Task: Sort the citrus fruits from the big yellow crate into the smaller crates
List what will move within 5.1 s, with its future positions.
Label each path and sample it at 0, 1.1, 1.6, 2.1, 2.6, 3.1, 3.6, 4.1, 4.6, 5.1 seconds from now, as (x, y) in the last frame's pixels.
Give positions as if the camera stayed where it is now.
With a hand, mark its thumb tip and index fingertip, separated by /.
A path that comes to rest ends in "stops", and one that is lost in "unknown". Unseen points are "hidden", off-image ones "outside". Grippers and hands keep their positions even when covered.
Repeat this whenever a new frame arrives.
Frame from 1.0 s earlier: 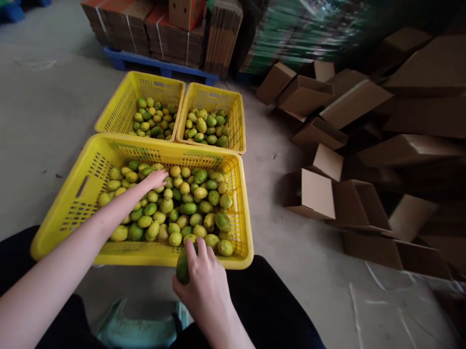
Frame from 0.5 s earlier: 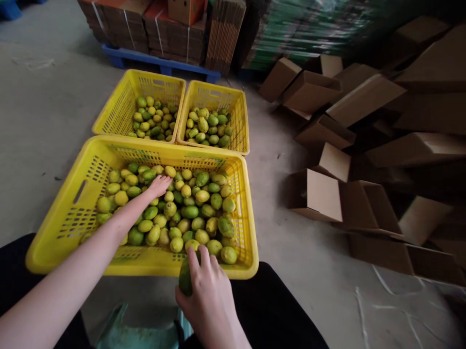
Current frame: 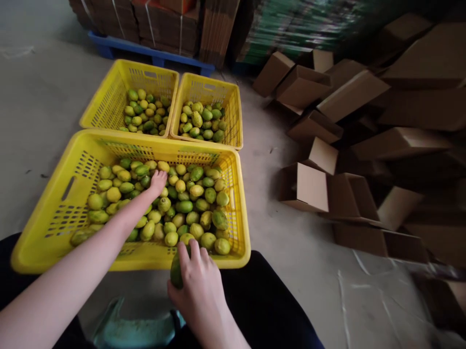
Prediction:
large dark green citrus: (177, 270) (105, 263) outside (113, 330) (130, 310) (148, 251) hidden (119, 260) (125, 247) (150, 219)
round pale yellow-green citrus: hidden (114, 181) (119, 173) (27, 197) (73, 189) (97, 206) (55, 269) (87, 220) (94, 200) (93, 190)
left hand: (167, 182)/(172, 176) (124, 208)/(135, 182) (132, 180)/(119, 172) (41, 203)/(36, 169) (68, 203)/(90, 179) (111, 249)/(101, 181) (86, 292)/(48, 246) (61, 213)/(106, 202) (64, 182)/(103, 179) (62, 173)/(83, 158)
right hand: (176, 278)/(178, 246) (115, 278)/(135, 232) (124, 245)/(126, 239) (168, 269)/(174, 264) (120, 304)/(130, 292) (137, 252)/(188, 206) (103, 282)/(136, 240) (135, 208)/(137, 212) (143, 210)/(153, 192) (171, 185)/(159, 188)

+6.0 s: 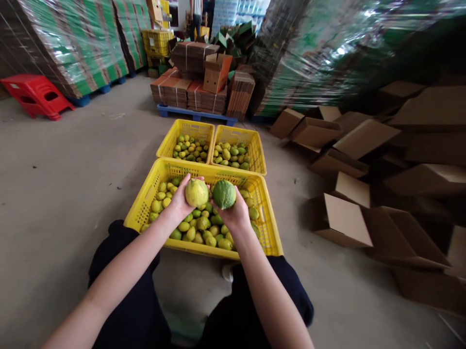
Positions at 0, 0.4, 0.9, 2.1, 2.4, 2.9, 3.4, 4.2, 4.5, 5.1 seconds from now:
large dark green citrus: (224, 195) (228, 192) (223, 193) (225, 191) (224, 191) (224, 189) (220, 190) (231, 182) (231, 182) (231, 193)
round pale yellow-green citrus: (196, 192) (193, 186) (195, 188) (193, 181) (193, 179) (190, 182) (193, 180) (200, 169) (202, 178) (193, 190)
left hand: (190, 174)/(199, 176) (188, 173)/(198, 172) (191, 174)/(193, 170) (187, 175)/(199, 170) (185, 167)/(196, 168) (184, 172)/(196, 171) (187, 168)/(197, 169) (202, 178)/(190, 158) (201, 184)/(198, 163) (190, 177)/(193, 173)
right hand: (232, 183)/(223, 184) (237, 183)/(227, 175) (237, 181)/(231, 177) (232, 183)/(228, 181) (231, 183)/(228, 181) (232, 179)/(224, 177) (226, 177)/(220, 177) (218, 185)/(238, 170) (221, 188)/(240, 170) (245, 182)/(235, 176)

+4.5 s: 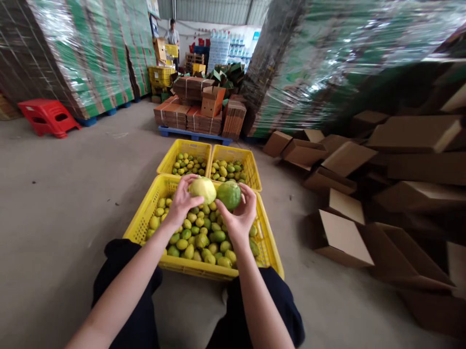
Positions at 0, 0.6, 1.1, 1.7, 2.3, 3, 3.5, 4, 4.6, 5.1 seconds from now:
large dark green citrus: (229, 195) (229, 207) (225, 210) (223, 212) (261, 227) (242, 242) (207, 322) hidden hidden hidden
round pale yellow-green citrus: (202, 191) (193, 203) (195, 207) (194, 204) (187, 291) hidden hidden hidden hidden hidden
left hand: (202, 197)/(199, 178) (191, 190)/(194, 187) (192, 193)/(193, 189) (192, 193)/(197, 187) (201, 256)/(204, 260) (176, 239)/(173, 242) (170, 241)/(169, 248) (170, 241)/(169, 249) (169, 240)/(169, 246) (169, 240)/(169, 245)
right hand: (219, 200)/(236, 185) (241, 196)/(232, 190) (236, 195)/(231, 193) (232, 196)/(227, 198) (268, 214)/(259, 209) (247, 230)/(238, 229) (198, 301)/(198, 318) unknown

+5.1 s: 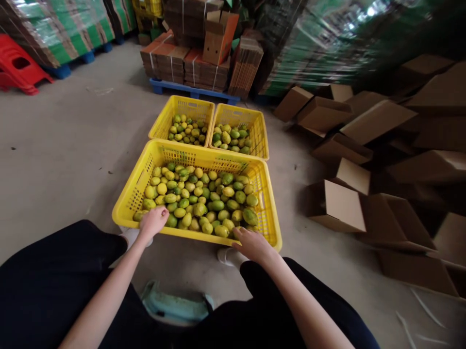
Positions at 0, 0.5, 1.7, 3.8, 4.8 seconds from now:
large elongated yellow citrus: hidden hidden hidden (208, 189) (280, 190)
left hand: (166, 212)/(166, 216) (165, 214)/(165, 216) (184, 187)/(188, 186) (208, 183)/(207, 192) unknown
right hand: (235, 243)/(233, 234) (231, 244)/(230, 233) (233, 257)/(227, 238) (242, 230)/(237, 209) (278, 190)/(272, 195)

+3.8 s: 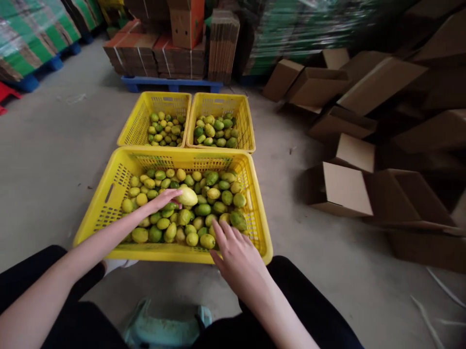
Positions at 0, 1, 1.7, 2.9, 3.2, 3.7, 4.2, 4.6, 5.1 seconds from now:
large elongated yellow citrus: (186, 196) (245, 202) (181, 205) (169, 190) (160, 190) (173, 202) (167, 199) (173, 193) (167, 191)
small green and yellow citrus: hidden hidden (148, 188) (142, 198) (128, 196) (141, 195) (139, 198) (132, 194) (131, 189)
right hand: (217, 247)/(212, 221) (241, 204)/(239, 208) (176, 204)/(184, 199) (170, 174)/(164, 179) (161, 187)/(164, 176) (180, 177)/(173, 180) (173, 176)/(164, 182) (170, 180)/(186, 170) (152, 205)/(176, 173)

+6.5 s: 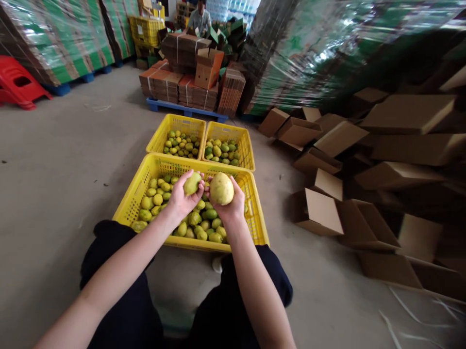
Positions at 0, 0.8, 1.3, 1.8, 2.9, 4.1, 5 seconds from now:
large elongated yellow citrus: (221, 189) (221, 189) (238, 178) (224, 180) (212, 184) (218, 187) (224, 179)
small green and yellow citrus: (192, 183) (197, 182) (198, 170) (204, 170) (191, 182) (187, 182) (202, 176)
left hand: (192, 172)/(198, 172) (193, 174)/(201, 176) (205, 184)/(192, 162) (205, 175)/(202, 165) (193, 167)/(198, 172) (176, 174)/(189, 174) (202, 175)/(200, 164)
right hand: (228, 174)/(217, 176) (227, 180)/(221, 178) (221, 188)/(247, 168) (231, 177)/(225, 173) (222, 178)/(214, 176) (230, 173)/(214, 178) (227, 180)/(229, 176)

